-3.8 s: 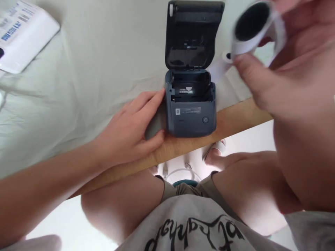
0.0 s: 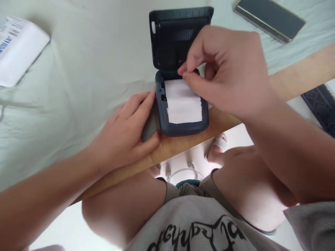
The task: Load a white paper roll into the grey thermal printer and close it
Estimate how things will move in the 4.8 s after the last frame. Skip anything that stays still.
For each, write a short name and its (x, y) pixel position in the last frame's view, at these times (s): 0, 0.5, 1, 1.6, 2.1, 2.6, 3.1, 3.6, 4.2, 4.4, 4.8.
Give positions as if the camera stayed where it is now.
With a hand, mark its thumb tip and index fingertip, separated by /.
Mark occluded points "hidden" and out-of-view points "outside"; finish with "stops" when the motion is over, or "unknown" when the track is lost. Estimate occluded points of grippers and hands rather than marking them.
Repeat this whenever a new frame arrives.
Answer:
white paper roll with wide black core: (183, 96) (226, 66) (290, 22) (268, 37) stops
white paper roll with narrow core: (221, 59) (221, 59) (221, 59) (213, 64) (217, 87) (225, 77) (232, 79) (231, 73) (186, 65) (182, 86) (185, 100)
left hand: (153, 129)/(163, 93) (153, 129)/(161, 92) (153, 129)/(161, 93) (153, 128)/(162, 93) (153, 129)/(163, 94) (154, 129)/(164, 92) (154, 129)/(162, 92) (155, 128)/(162, 93) (153, 129)/(163, 92) (153, 130)/(162, 94) (153, 128)/(178, 109)

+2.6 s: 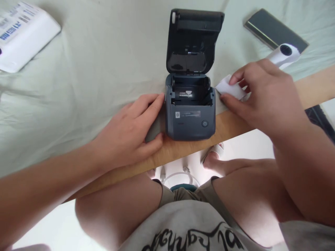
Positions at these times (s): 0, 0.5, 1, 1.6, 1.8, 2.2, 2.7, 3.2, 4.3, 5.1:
white paper roll with narrow core: (231, 87) (241, 90) (241, 84) (198, 72) (191, 91) (194, 106) (193, 111) (194, 119) (194, 119) (238, 79)
left hand: (158, 131)/(172, 95) (158, 131)/(169, 95) (159, 130)/(169, 96) (157, 131)/(171, 95) (157, 131)/(170, 97) (157, 130)/(185, 113) (154, 131)/(184, 123) (156, 132)/(178, 97) (157, 132)/(169, 93) (157, 133)/(172, 96)
right hand: (220, 100)/(228, 85) (226, 89)/(225, 81) (223, 90)/(235, 82) (197, 82)/(200, 79) (194, 83)/(199, 85) (201, 126)/(199, 123) (236, 52)/(236, 33) (187, 99)/(185, 78) (210, 61)/(208, 47) unknown

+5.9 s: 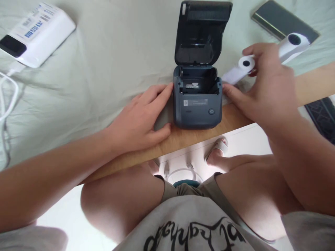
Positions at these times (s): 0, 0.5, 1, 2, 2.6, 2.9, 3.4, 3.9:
white paper roll with wide black core: (289, 47) (283, 53) (247, 44) (196, 88) (199, 96) (198, 105) stops
white paper roll with narrow core: (238, 73) (240, 73) (240, 73) (240, 73) (240, 73) (240, 73) (231, 79) (243, 71)
left hand: (166, 121)/(176, 85) (166, 121)/(177, 85) (165, 121)/(177, 84) (165, 122)/(185, 85) (163, 122)/(190, 108) (163, 122)/(188, 95) (164, 123)/(175, 84) (167, 127)/(180, 85)
right hand: (216, 91)/(238, 55) (249, 75)/(277, 42) (236, 61)/(222, 32) (204, 89)/(196, 95) (246, 55)/(232, 12) (231, 99)/(202, 83) (237, 96)/(218, 74) (219, 105)/(204, 65)

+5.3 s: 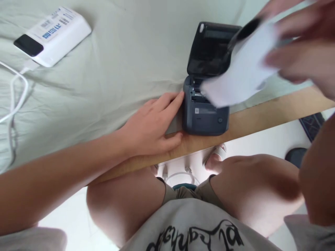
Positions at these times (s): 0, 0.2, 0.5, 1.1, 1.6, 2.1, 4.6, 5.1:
white paper roll with wide black core: (293, 61) (310, 51) (296, 67) (276, 76) stops
white paper roll with narrow core: (248, 84) (248, 84) (248, 84) (245, 85) (245, 74) (213, 79) (209, 117) (209, 117)
left hand: (176, 130)/(184, 93) (176, 129)/(183, 93) (176, 131)/(187, 93) (174, 132)/(189, 92) (175, 132)/(187, 92) (174, 132)/(187, 92) (173, 131)/(199, 101) (172, 130)/(197, 100)

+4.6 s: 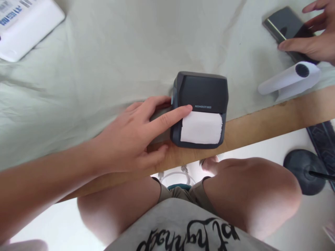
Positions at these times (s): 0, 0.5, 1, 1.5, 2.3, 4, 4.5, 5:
white paper roll with wide black core: (288, 80) (288, 80) (288, 80) (288, 80) (288, 80) (288, 80) (289, 75) (225, 84)
left hand: (162, 139)/(191, 108) (161, 138)/(189, 105) (163, 143)/(183, 99) (161, 135)/(178, 93) stops

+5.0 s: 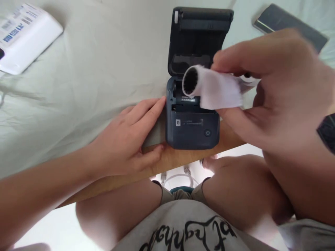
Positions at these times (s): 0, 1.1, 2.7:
white paper roll with wide black core: (210, 85) hidden (194, 128)
left hand: (157, 140)/(171, 97) (158, 141)/(173, 99) (157, 138)/(187, 130)
right hand: (201, 104)/(203, 87) (185, 101)/(191, 76) (248, 112)/(216, 79)

